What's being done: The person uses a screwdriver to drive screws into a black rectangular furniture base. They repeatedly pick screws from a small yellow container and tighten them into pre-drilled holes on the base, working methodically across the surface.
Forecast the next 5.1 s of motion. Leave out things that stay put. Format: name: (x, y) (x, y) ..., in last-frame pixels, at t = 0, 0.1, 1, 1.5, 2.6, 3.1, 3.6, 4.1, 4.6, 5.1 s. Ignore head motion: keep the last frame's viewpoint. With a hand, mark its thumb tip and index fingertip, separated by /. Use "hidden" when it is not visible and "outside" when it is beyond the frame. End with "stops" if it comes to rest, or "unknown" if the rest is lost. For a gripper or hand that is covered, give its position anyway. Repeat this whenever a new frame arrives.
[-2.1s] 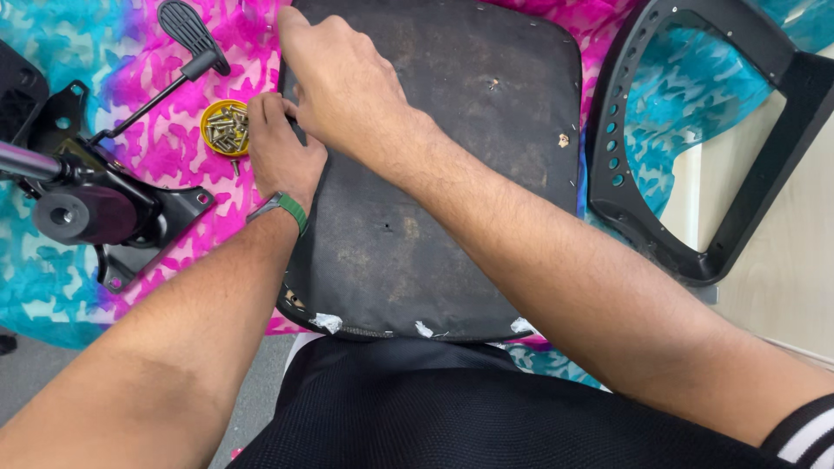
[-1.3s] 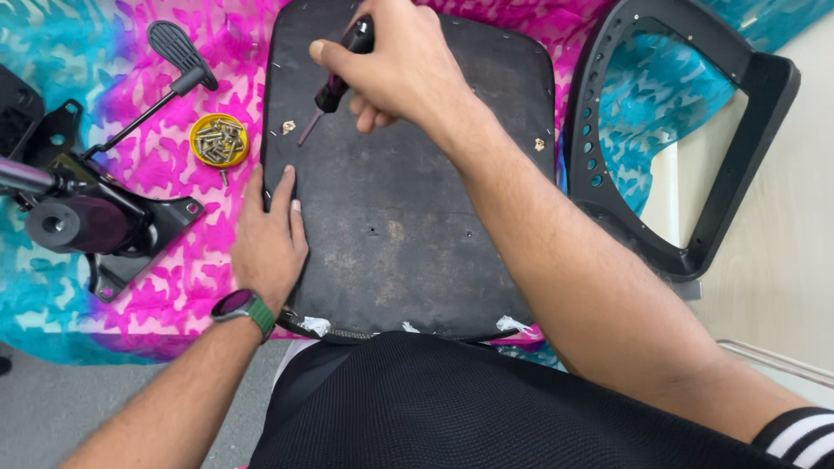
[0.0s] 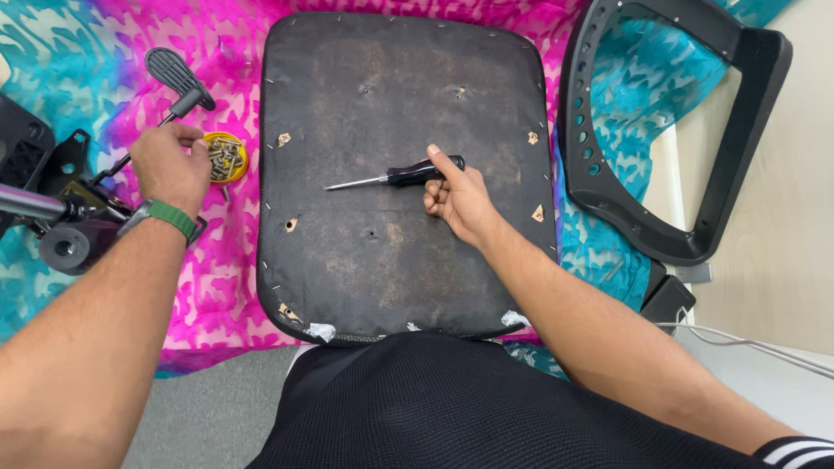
small metal screw: hidden hidden hidden hidden (234, 194) (320, 227) (312, 231) (271, 207) (261, 229) (267, 279)
left hand: (200, 141)/(197, 135) (212, 146)/(202, 143) (233, 147)/(228, 141) (230, 156)/(229, 148) (251, 173)/(251, 163) (332, 230)/(321, 218) (325, 231)/(315, 221) (279, 210)/(277, 201) (268, 231)/(267, 223) (278, 287)/(277, 277)

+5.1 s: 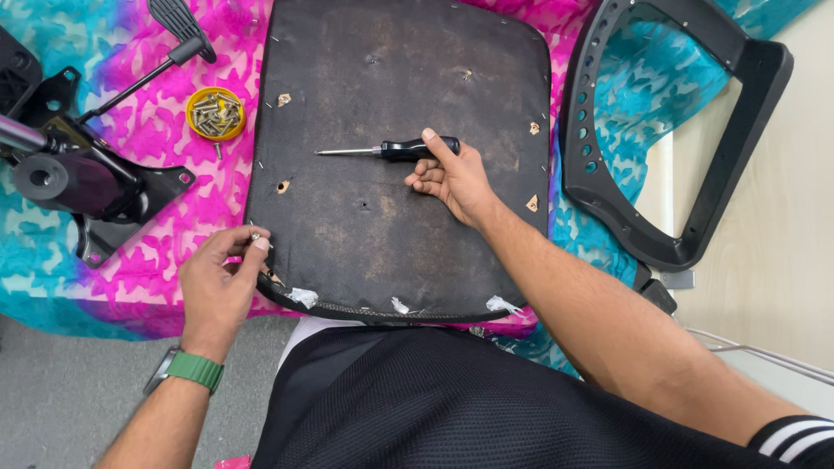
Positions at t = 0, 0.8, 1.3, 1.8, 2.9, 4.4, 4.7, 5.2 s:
black-handled screwdriver: (391, 151) (318, 164) (291, 204) (259, 230) (200, 281) hidden hidden hidden
small metal screw: (253, 233) (259, 263) (266, 263) (275, 268) (261, 275) hidden hidden hidden
left hand: (263, 243)/(263, 234) (260, 270)/(257, 255) (265, 271)/(264, 255) (272, 276)/(267, 261) (264, 285)/(260, 271) (260, 285)/(255, 285) (267, 282)/(259, 288) (260, 283)/(263, 278)
right hand: (430, 131)/(420, 153) (322, 162)/(326, 144) (270, 234)/(273, 193) (233, 268)/(248, 226) (178, 312)/(150, 253) (167, 332)/(88, 267) (141, 343)/(97, 283) (148, 354)/(81, 302)

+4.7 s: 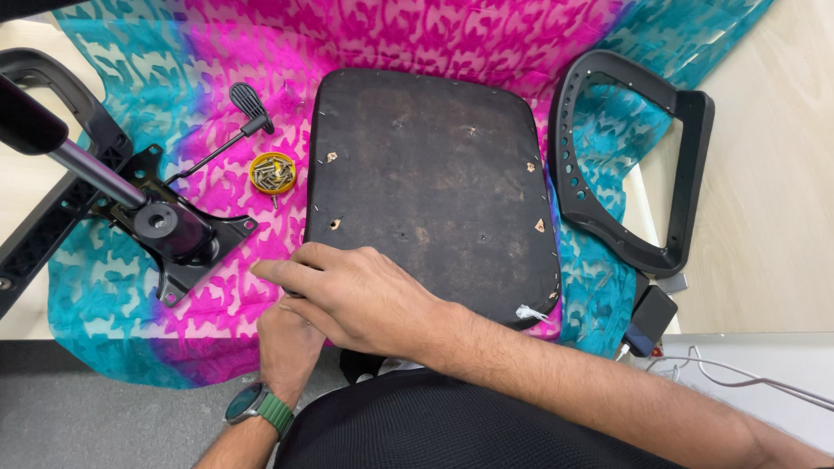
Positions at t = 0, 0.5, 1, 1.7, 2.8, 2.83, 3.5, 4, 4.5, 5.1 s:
left hand: (325, 303)/(317, 310) (325, 299)/(324, 296) (332, 306)/(326, 304) (331, 301)/(324, 307) (335, 304)/(331, 299) (335, 304)/(331, 299) (328, 310)/(325, 304) (332, 305)/(330, 303) (328, 304)/(322, 294) (332, 304)/(328, 295)
right hand: (286, 307)/(256, 263) (299, 308)/(261, 266) (310, 302)/(278, 266) (300, 300)/(278, 265) (305, 285)/(284, 247) (308, 284)/(284, 243) (325, 314)/(297, 296) (329, 302)/(308, 279) (303, 286)/(339, 275) (320, 286)/(335, 269)

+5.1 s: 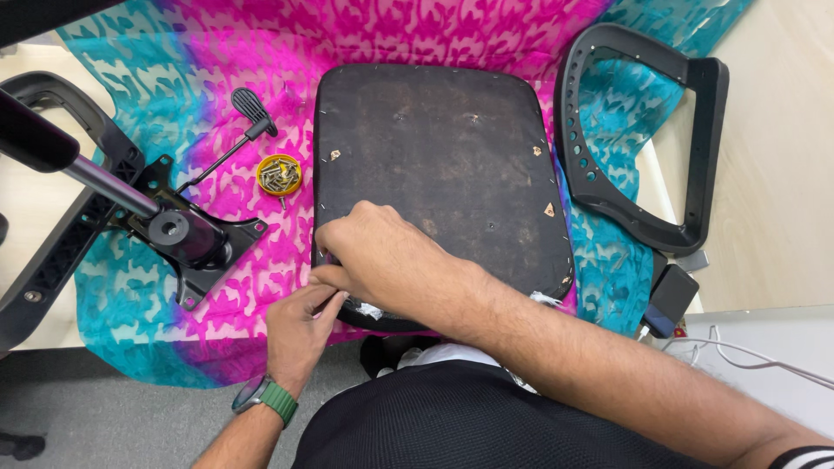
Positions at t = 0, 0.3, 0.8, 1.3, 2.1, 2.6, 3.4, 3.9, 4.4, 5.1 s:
right hand: (325, 279)/(339, 261) (321, 278)/(339, 262) (323, 284)/(335, 261) (322, 283)/(320, 269) (342, 282)/(322, 258) (325, 292)/(318, 264) (320, 279)/(331, 256) (325, 283)/(325, 267) (343, 292)/(335, 277) (308, 282)/(342, 271)

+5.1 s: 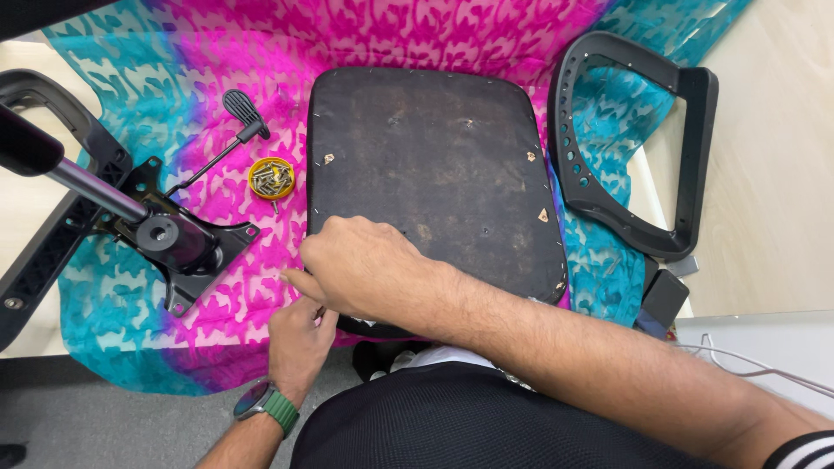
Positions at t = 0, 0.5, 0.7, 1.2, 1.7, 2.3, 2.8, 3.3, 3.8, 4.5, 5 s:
left hand: (334, 302)/(327, 308) (337, 302)/(330, 308) (338, 301)/(332, 305) (335, 304)/(332, 304) (341, 305)/(331, 304) (339, 307)/(330, 307) (342, 300)/(336, 297) (337, 297)/(332, 285) (332, 298)/(325, 299) (337, 299)/(336, 290) (341, 302)/(331, 280)
right hand: (300, 287)/(335, 276) (310, 298)/(328, 272) (313, 292)/(322, 274) (300, 289)/(328, 278) (315, 290)/(335, 276) (313, 302)/(345, 279) (322, 284)/(341, 268) (325, 288)/(334, 270) (322, 292)/(327, 277) (325, 286)/(328, 263) (331, 287)/(335, 277)

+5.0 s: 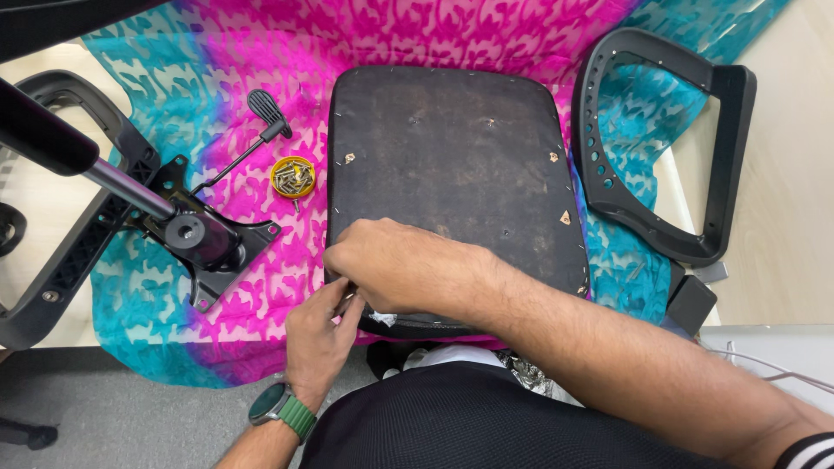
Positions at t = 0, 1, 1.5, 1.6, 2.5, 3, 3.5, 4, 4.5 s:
left hand: (359, 299)/(349, 277) (356, 305)/(349, 294) (358, 304)/(350, 296) (360, 300)/(338, 287) (352, 296)/(338, 284) (358, 294)/(349, 276) (354, 293)/(350, 276) (364, 299)/(360, 294) (366, 301)/(349, 292)
right hand: (349, 284)/(353, 274) (334, 301)/(349, 284) (332, 295)/(344, 284) (325, 290)/(346, 281) (316, 283)/(357, 281) (335, 284)/(358, 275) (341, 290)/(353, 276) (334, 291)/(359, 285) (331, 282)/(362, 285)

